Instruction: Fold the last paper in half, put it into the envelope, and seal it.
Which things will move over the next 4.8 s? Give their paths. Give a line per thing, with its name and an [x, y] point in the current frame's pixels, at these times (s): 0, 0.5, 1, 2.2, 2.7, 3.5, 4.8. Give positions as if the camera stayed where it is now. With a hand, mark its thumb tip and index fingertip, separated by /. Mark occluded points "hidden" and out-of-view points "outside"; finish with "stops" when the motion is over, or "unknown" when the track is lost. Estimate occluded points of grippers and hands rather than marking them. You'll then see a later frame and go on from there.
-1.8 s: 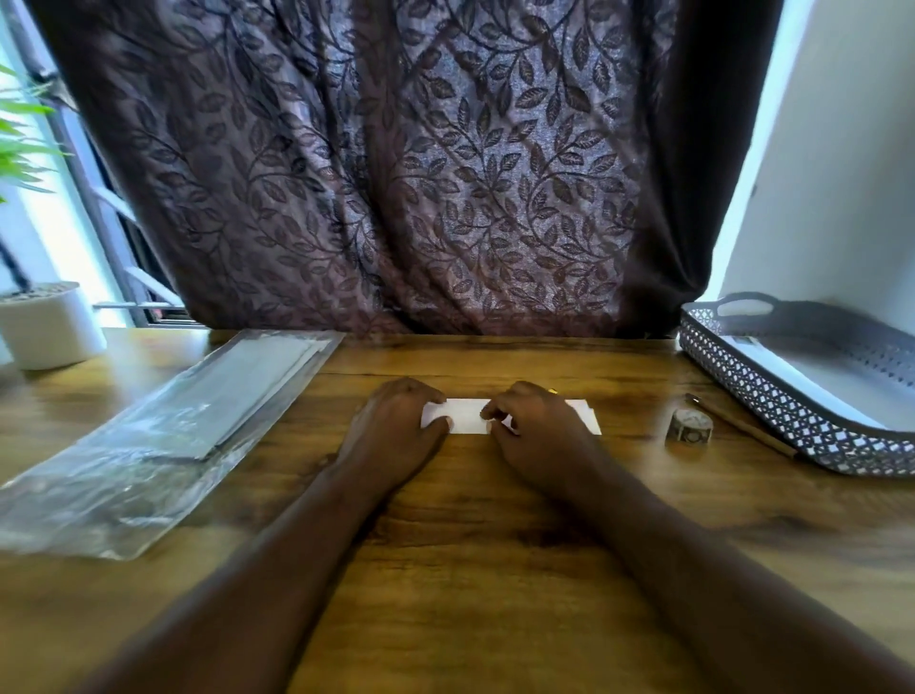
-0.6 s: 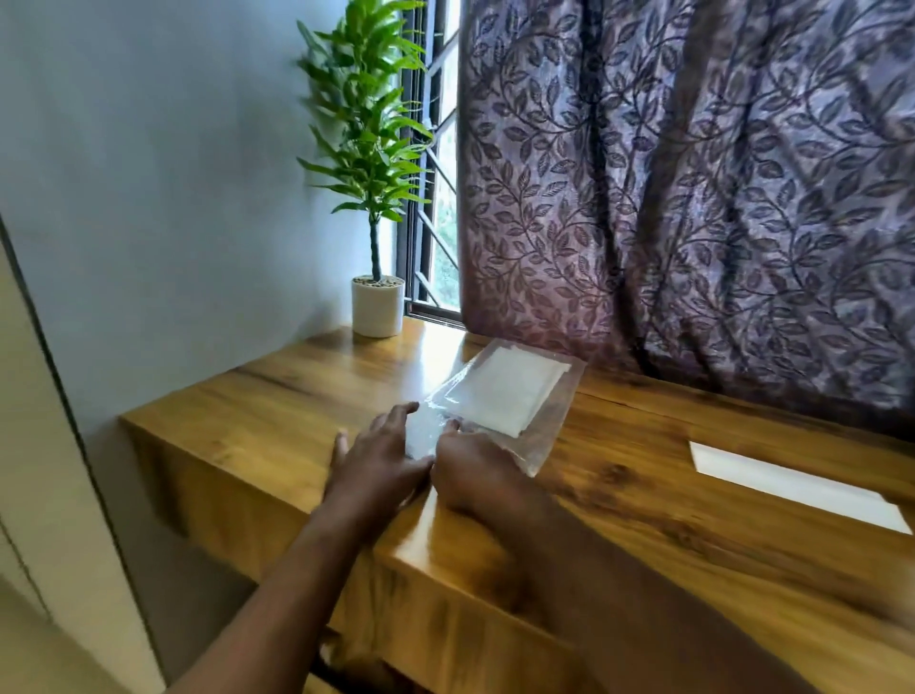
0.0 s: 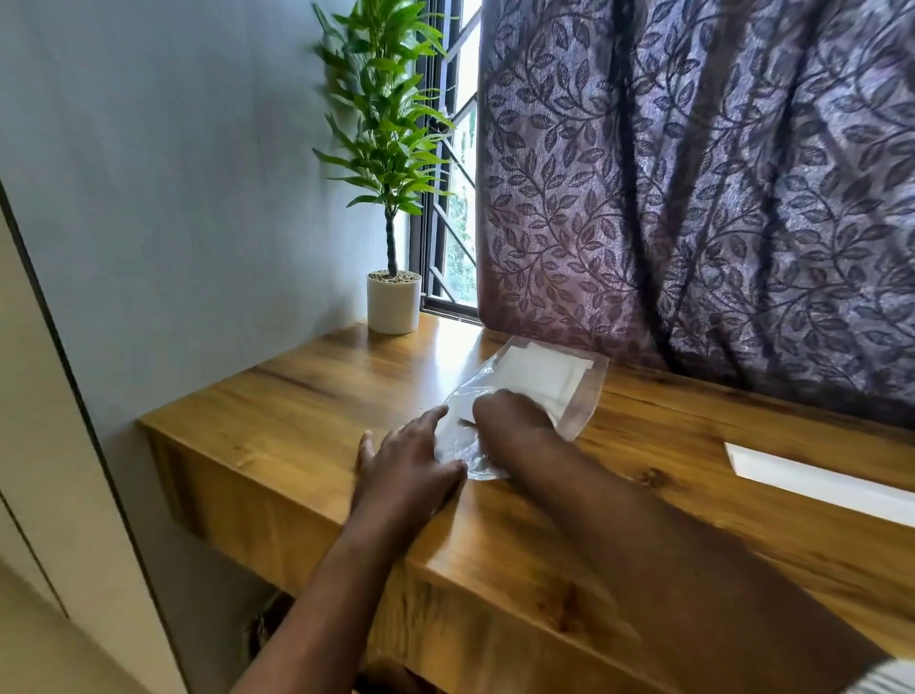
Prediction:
white envelope with yellow-lined flap: [536, 379] [544, 374] [552, 358] [763, 372] [750, 471] [732, 512] [726, 542]
left hand: [463, 452]/[443, 394] [462, 451]/[442, 393] [477, 453]/[447, 402] [800, 340]/[809, 325] [685, 364]/[692, 378] [785, 448]/[765, 456] [856, 472]/[853, 475]
right hand: [485, 425]/[488, 412] [477, 401]/[475, 395] [627, 261]/[602, 254] [874, 448]/[865, 443] outside/[913, 474] outside/[911, 480] [914, 519]/[895, 491]

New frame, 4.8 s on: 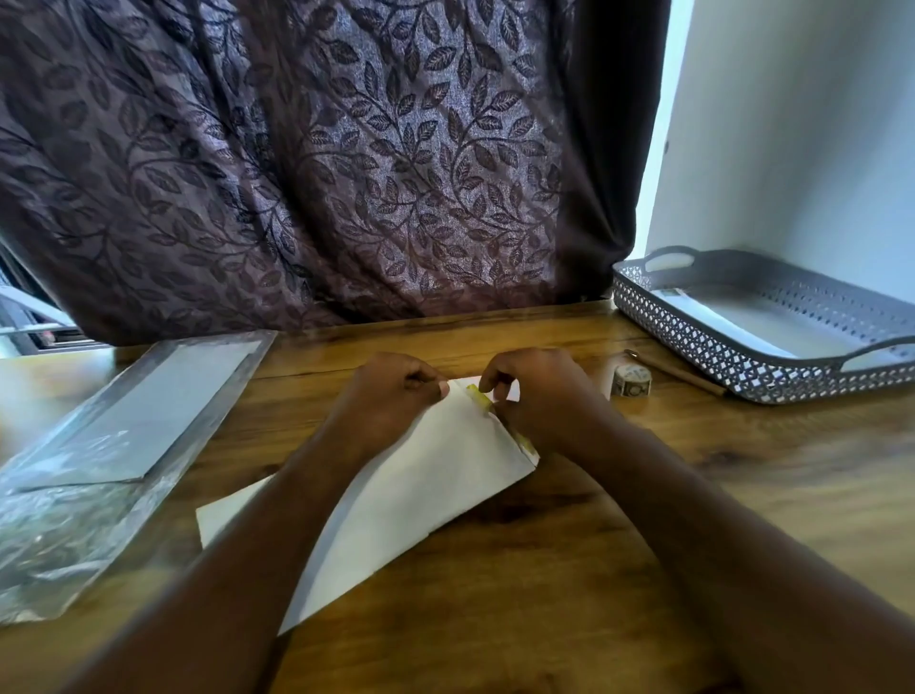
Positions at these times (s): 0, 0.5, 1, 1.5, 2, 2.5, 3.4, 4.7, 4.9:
folded white paper: [472, 385] [472, 385] [472, 385] [472, 385] [472, 385] [472, 385] hidden [471, 386] [519, 333]
white envelope with yellow-lined flap: [400, 486] [395, 492] [393, 493] [402, 505] [394, 493] [387, 479] [410, 381] [366, 356] [361, 351]
left hand: [444, 382]/[448, 385] [443, 387]/[445, 392] [433, 369]/[432, 385] [430, 357]/[433, 371] [452, 383]/[460, 399] [451, 365]/[458, 388] [457, 432]/[448, 302] [414, 397]/[356, 277] [413, 395]/[348, 272]
right hand: [495, 405]/[478, 386] [480, 380]/[466, 382] [457, 379]/[456, 360] [449, 412]/[468, 360] [456, 395]/[474, 417] [460, 396]/[440, 419] [497, 351]/[462, 340] [537, 358]/[536, 363] [596, 303]/[583, 297]

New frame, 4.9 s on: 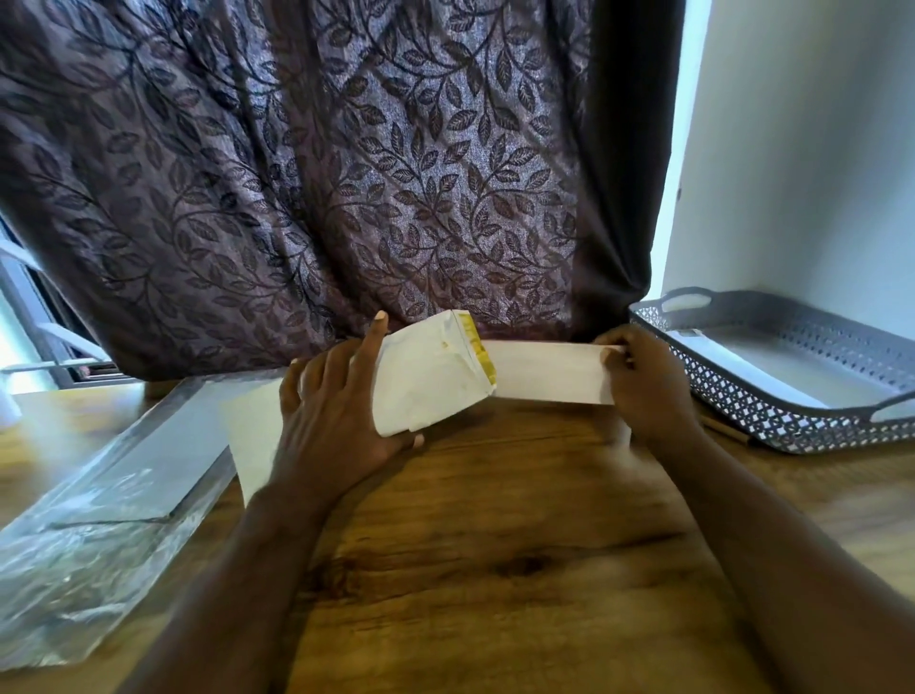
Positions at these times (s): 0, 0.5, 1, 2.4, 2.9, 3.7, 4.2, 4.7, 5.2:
folded white paper: [536, 372] [554, 333] [508, 372] hidden hidden hidden hidden hidden hidden
white envelope with yellow-lined flap: [383, 395] [379, 395] [400, 409] [411, 425] [424, 430] [473, 537] [470, 546] stops
left hand: [433, 439]/[373, 319] [430, 441]/[369, 322] [451, 460]/[402, 333] [460, 462]/[430, 346] [496, 461]/[431, 340] [474, 431]/[473, 419] [489, 437]/[483, 422] [484, 424]/[485, 433] [489, 438]/[490, 434]
right hand: [614, 348]/[601, 342] [657, 317]/[645, 312] [550, 364]/[551, 317] [484, 410]/[479, 399] [504, 417]/[519, 374] [524, 381]/[509, 410] [501, 425]/[501, 444] [490, 443]/[492, 442] [482, 435]/[492, 452]

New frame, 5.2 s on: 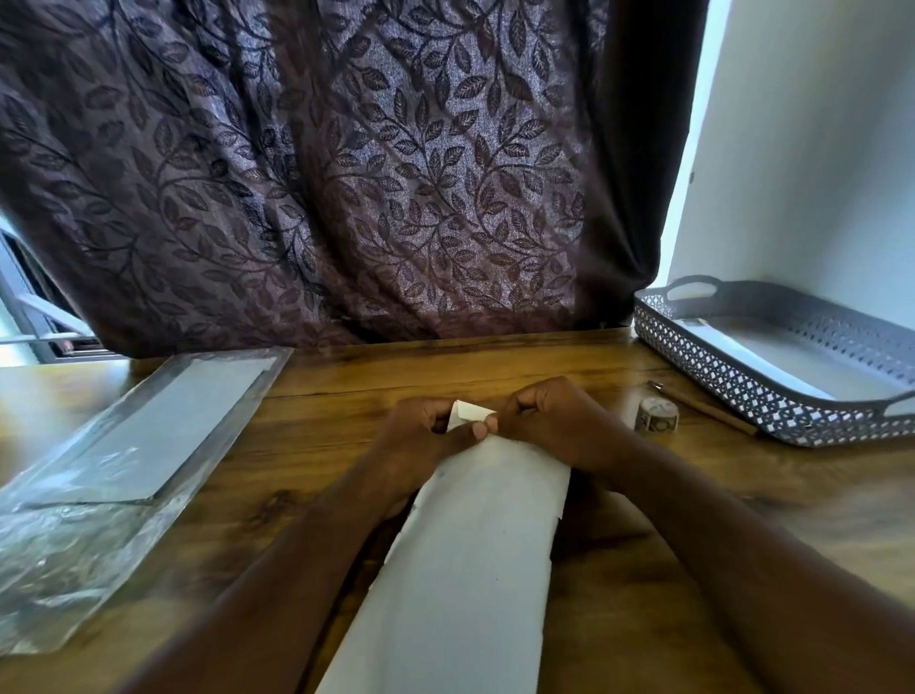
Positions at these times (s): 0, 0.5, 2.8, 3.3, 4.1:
white envelope with yellow-lined flap: [469, 541] [478, 543] [488, 483] [482, 531] [485, 538]
left hand: [492, 424]/[492, 420] [483, 426]/[484, 419] [411, 348]/[449, 380] [442, 428]/[423, 391] [440, 396]/[448, 386]
right hand: [485, 421]/[495, 438] [489, 426]/[498, 437] [522, 378]/[515, 385] [524, 417]/[529, 401] [656, 426]/[648, 411]

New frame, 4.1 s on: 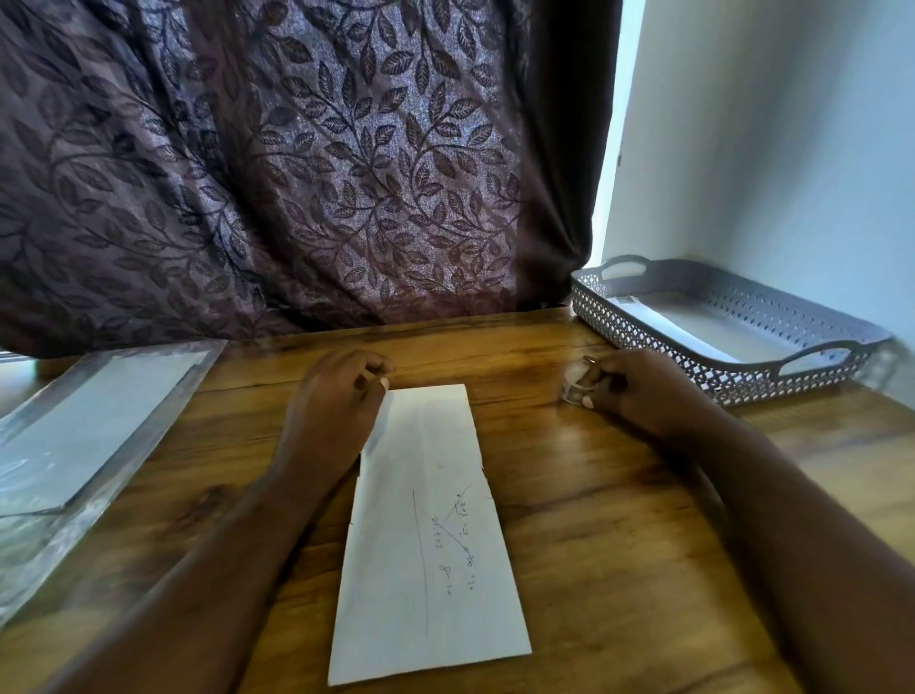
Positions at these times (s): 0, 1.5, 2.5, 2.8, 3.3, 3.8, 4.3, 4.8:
white envelope with yellow-lined flap: [427, 512] [427, 512] [427, 512] [427, 512] [427, 512] [490, 553] [486, 544] [486, 544]
small roll of stamps: [578, 386] [474, 390] [570, 385] stops
postage stamp: hidden [458, 392] [440, 403] [437, 400] [452, 398] [470, 406] [462, 411] [459, 413]
left hand: [378, 380]/[386, 369] [443, 390]/[440, 385] [429, 391]/[423, 396] [424, 387]/[421, 398] [423, 394]/[422, 383] [446, 432]/[420, 426] [455, 430]/[430, 424] [455, 430]/[454, 392]
right hand: [588, 396]/[581, 383] [477, 412]/[486, 397] [550, 356]/[565, 335] [446, 397]/[462, 408] [459, 396]/[462, 403] [472, 408]/[476, 417] stops

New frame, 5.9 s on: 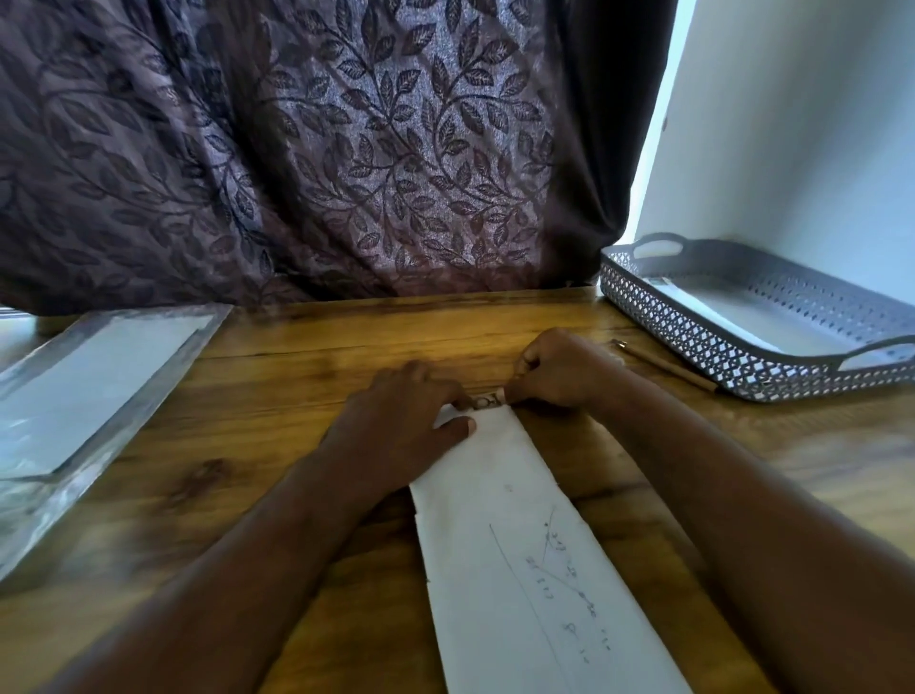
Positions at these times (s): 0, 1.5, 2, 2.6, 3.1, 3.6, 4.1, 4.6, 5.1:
left hand: [476, 418]/[469, 403] [473, 417]/[485, 395] [455, 428]/[481, 396] [460, 424]/[482, 403] [457, 421]/[488, 394] [457, 435]/[485, 401] [492, 439]/[472, 406] [496, 436]/[479, 400] [492, 439]/[456, 390]
right hand: [493, 393]/[516, 391] [496, 398]/[512, 388] [468, 398]/[508, 385] [483, 384]/[518, 377] [493, 401]/[513, 388] [462, 392]/[513, 375] [490, 385]/[516, 380] [492, 400]/[512, 388] [517, 372]/[512, 387]

